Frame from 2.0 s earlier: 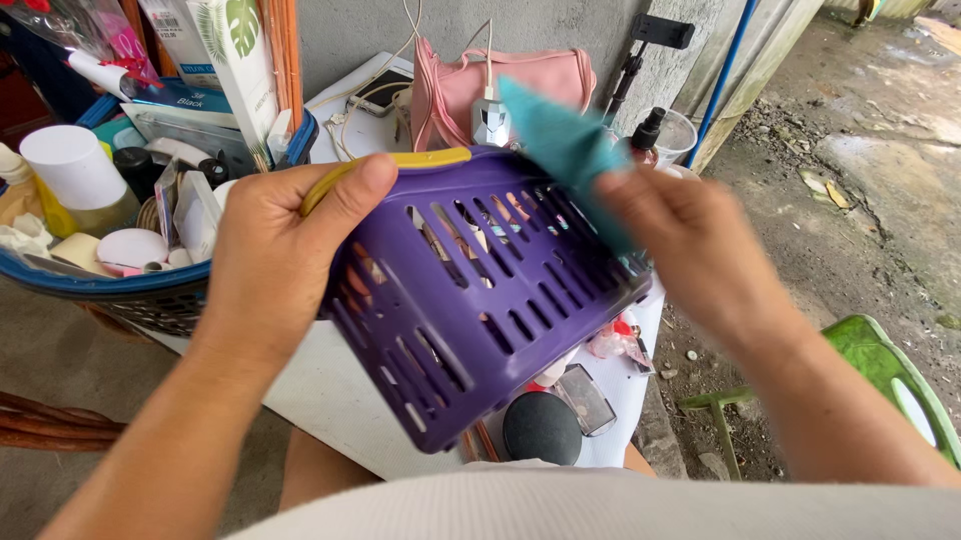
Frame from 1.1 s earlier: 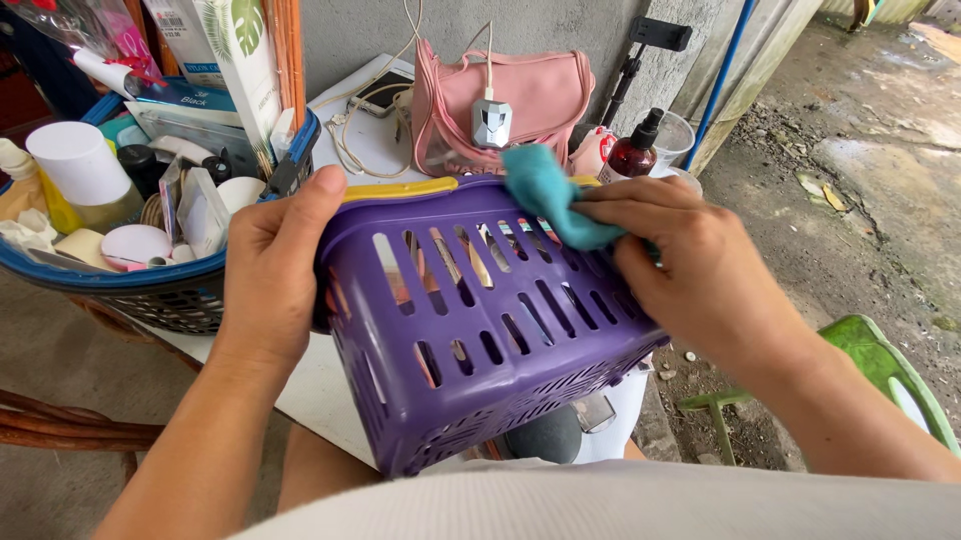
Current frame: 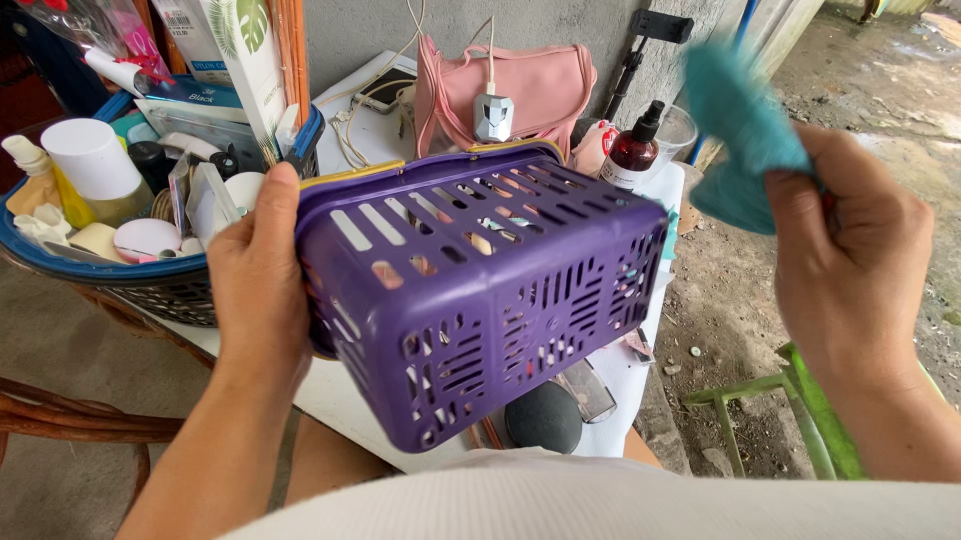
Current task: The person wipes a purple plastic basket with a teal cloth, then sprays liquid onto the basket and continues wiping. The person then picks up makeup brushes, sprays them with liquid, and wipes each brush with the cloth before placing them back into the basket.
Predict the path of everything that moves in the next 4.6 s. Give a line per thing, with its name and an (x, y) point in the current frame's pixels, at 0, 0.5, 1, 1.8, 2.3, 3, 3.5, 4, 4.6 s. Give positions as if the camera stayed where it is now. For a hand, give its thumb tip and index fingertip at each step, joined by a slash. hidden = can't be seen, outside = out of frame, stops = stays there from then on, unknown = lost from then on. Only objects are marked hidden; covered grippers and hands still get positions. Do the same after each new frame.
purple plastic basket: (480, 293) (481, 247) (487, 269) (492, 268) (481, 271) (454, 271) (481, 296) (479, 277) (498, 273)
teal cloth: (743, 143) (488, 251) (632, 91) (468, 190) (485, 165) (682, 177) (626, 143) (820, 30) (683, 229)
brown spray bottle: (632, 153) (632, 153) (632, 153) (632, 153) (632, 153) (632, 153) (620, 133) (712, 123) (702, 293)
left hand: (270, 180)/(325, 210) (309, 211)/(342, 255) (301, 248)/(338, 277) (316, 216)/(355, 253) (307, 236)/(346, 264) (271, 261)/(299, 293) (298, 275)/(336, 310) (308, 242)/(326, 287) (335, 231)/(353, 278)
right hand: (770, 161)/(742, 138) (544, 330)/(499, 280) (657, 178)/(641, 130) (523, 254)/(481, 182) (539, 225)/(487, 168) (742, 171)/(707, 144) (594, 152)/(628, 141) (721, 79)/(776, 19) (652, 303)/(619, 165)

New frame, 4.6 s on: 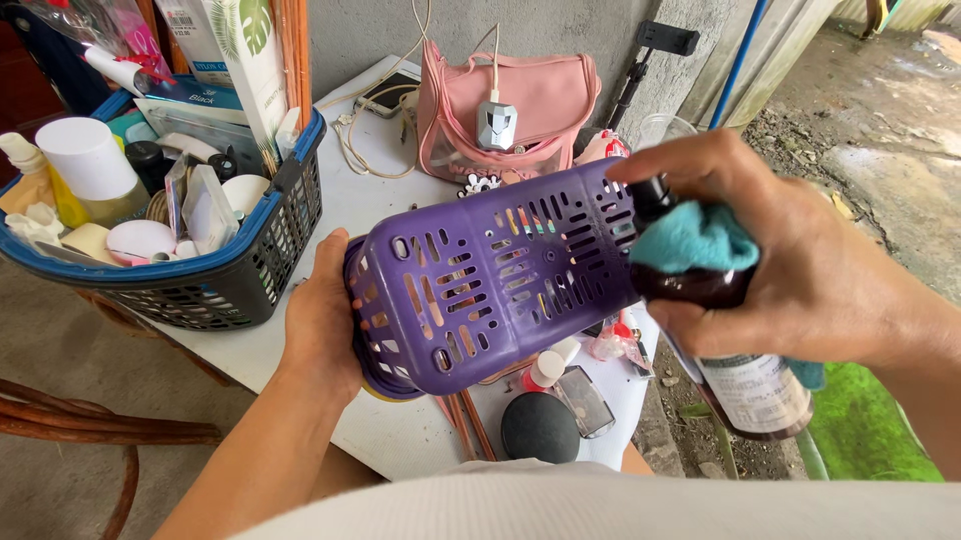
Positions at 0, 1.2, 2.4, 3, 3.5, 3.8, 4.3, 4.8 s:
purple plastic basket: (503, 278) (484, 256) (510, 297) (517, 321) (515, 276) (518, 286) (500, 262) (507, 312)
teal cloth: (695, 243) (769, 232) (638, 146) (556, 192) (563, 218) (479, 223) (634, 131) (521, 244)
brown spray bottle: hidden (783, 323) (638, 153) (642, 160) (650, 171) (660, 186) stops
left hand: (340, 230)/(357, 278) (286, 148)/(358, 182) (300, 213)/(338, 253) (343, 206)/(382, 247) (329, 188)/(349, 250) (326, 193)/(369, 231) (292, 180)/(339, 212) (357, 187)/(402, 236)
right hand: (660, 317)/(633, 176) (721, 302)/(722, 141) (610, 176)/(661, 121) (575, 194)/(542, 155) (613, 297)/(563, 227) (547, 315)/(496, 245) (700, 219)/(638, 150) (627, 273)/(557, 234)

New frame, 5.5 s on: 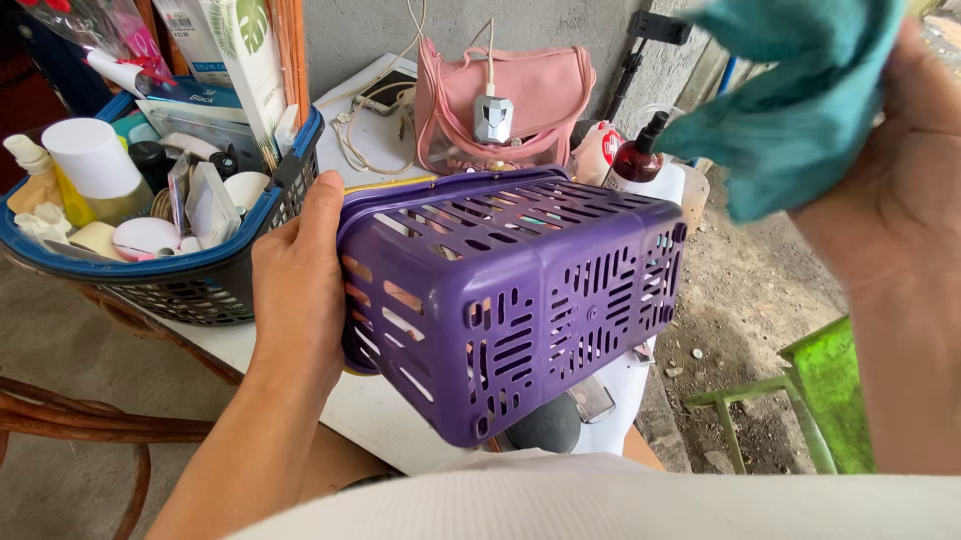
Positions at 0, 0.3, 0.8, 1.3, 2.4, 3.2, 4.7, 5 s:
purple plastic basket: (508, 300) (509, 297) (501, 262) (515, 242) (552, 253) (515, 280) (530, 306) (528, 271)
teal cloth: (788, 98) (511, 232) (506, 195) (580, 147) (607, 42) (554, 37) (466, 190) (458, 208)
left hand: (322, 178)/(366, 225) (342, 185)/(381, 227) (347, 187)/(376, 237) (338, 206)/(376, 233) (473, 68)/(488, 86) (404, 63)/(443, 91) (389, 136)/(481, 160) (403, 147)/(464, 145)
right hand: (911, 14)/(847, 0) (552, 305)/(536, 189) (539, 314)/(498, 215) (598, 275)/(586, 177) (608, 44)/(583, 78) (618, 9)/outside (513, 249)/(472, 209) (540, 206)/(499, 189)

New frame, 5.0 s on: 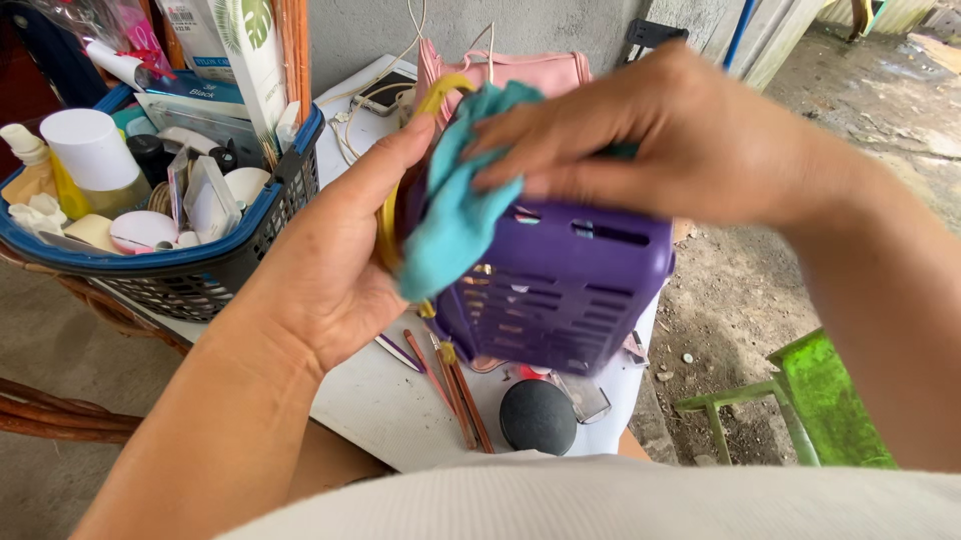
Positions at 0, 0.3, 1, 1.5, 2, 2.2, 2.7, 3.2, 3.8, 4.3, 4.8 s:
purple plastic basket: (533, 255) (511, 209) (484, 196) (487, 224) (480, 244) (495, 252) (501, 223) (514, 205) (491, 178) (500, 181) (545, 196)
teal cloth: (466, 187) (665, 35) (653, 78) (621, 119) (562, 159) (514, 134) (567, 91) (522, 117) (655, 98) (551, 142) (706, 298)
left hand: (410, 125)/(471, 126) (382, 145)/(439, 152) (337, 172)/(361, 181) (344, 183)/(364, 190) (337, 187)/(360, 189) (361, 184)/(379, 196) (362, 181)/(388, 185) (351, 189)/(386, 180) (301, 197)/(332, 184) (319, 194)/(352, 179) (383, 233)/(406, 221)
right hand: (549, 187)/(508, 169) outside (642, 131)/(622, 94) (656, 185)/(639, 147) (583, 182)/(566, 195) (551, 176)/(524, 180) (685, 111)/(678, 89) (522, 260)/(541, 124) (694, 188)/(668, 116) (616, 249)/(559, 202) (710, 170)/(666, 165)

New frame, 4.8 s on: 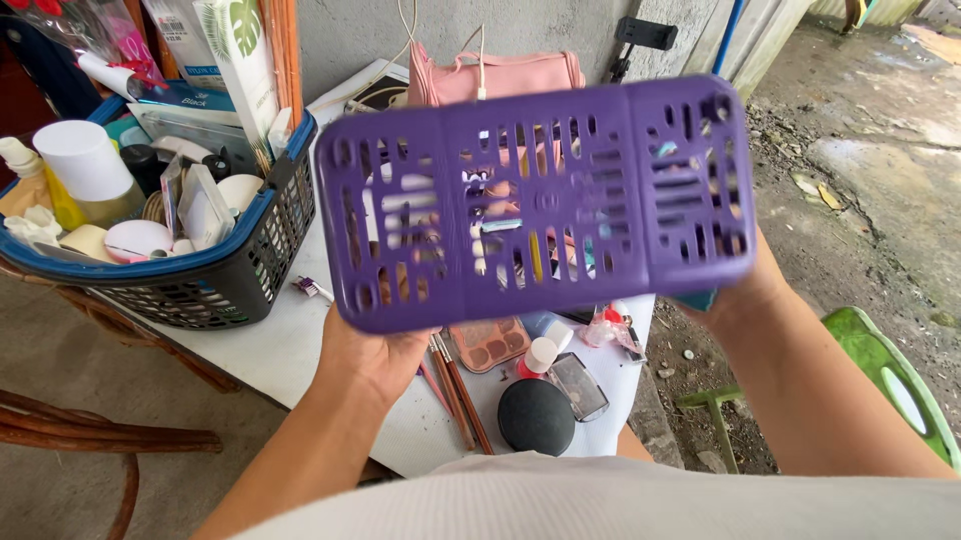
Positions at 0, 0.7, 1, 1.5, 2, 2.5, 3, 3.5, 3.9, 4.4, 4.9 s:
purple plastic basket: (533, 202) (549, 276) (507, 288) (495, 268) (512, 290) (531, 248) (514, 278) (524, 270) (509, 286) stops
teal cloth: (695, 299) (679, 122) (540, 162) (468, 229) (546, 166) (468, 221) (559, 137) (481, 185) (526, 166) (523, 177) (513, 186)
left hand: (375, 243)/(398, 231) (417, 169)/(427, 210) (409, 166)/(428, 215) (414, 145)/(413, 202) (430, 162)/(439, 222) (422, 136)/(425, 216) (439, 150)/(427, 215) (430, 101)/(403, 217) (419, 105)/(388, 233) (409, 99)/(438, 203) (372, 90)/(445, 204)
right hand: (694, 172)/(651, 168) (741, 114)/(680, 123) (583, 169)/(569, 149) (540, 277)/(494, 259) (559, 218)/(527, 187) (462, 318)/(421, 244) (593, 196)/(576, 157) (515, 258)/(465, 199) (552, 218)/(517, 174) (559, 232)/(511, 192) (563, 240)/(515, 198)

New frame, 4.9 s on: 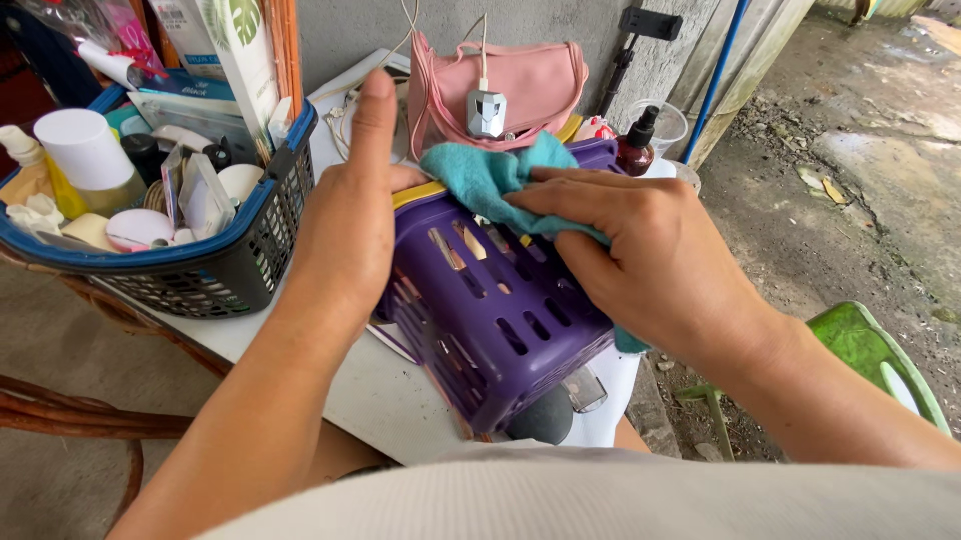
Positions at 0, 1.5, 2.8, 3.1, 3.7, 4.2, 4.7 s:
purple plastic basket: (510, 285) (514, 275) (562, 153) (517, 198) (486, 263) (477, 276) (451, 261)
teal cloth: (510, 183) (592, 143) (826, 64) (652, 47) (550, 84) (605, 86) (547, 97)
left hand: (365, 85)/(441, 201) (453, 185)/(433, 186) (407, 86)/(448, 100) outside/(471, 47) (434, 80)/(420, 182) (434, 77)/(414, 175) (399, 89)/(385, 181)
right hand: (562, 239)/(513, 195) (646, 169)/(628, 136) (714, 113)/(746, 2) (642, 161)/(651, 56) (556, 115)/(532, 95) (612, 95)/(595, 71) (542, 139)/(525, 85)

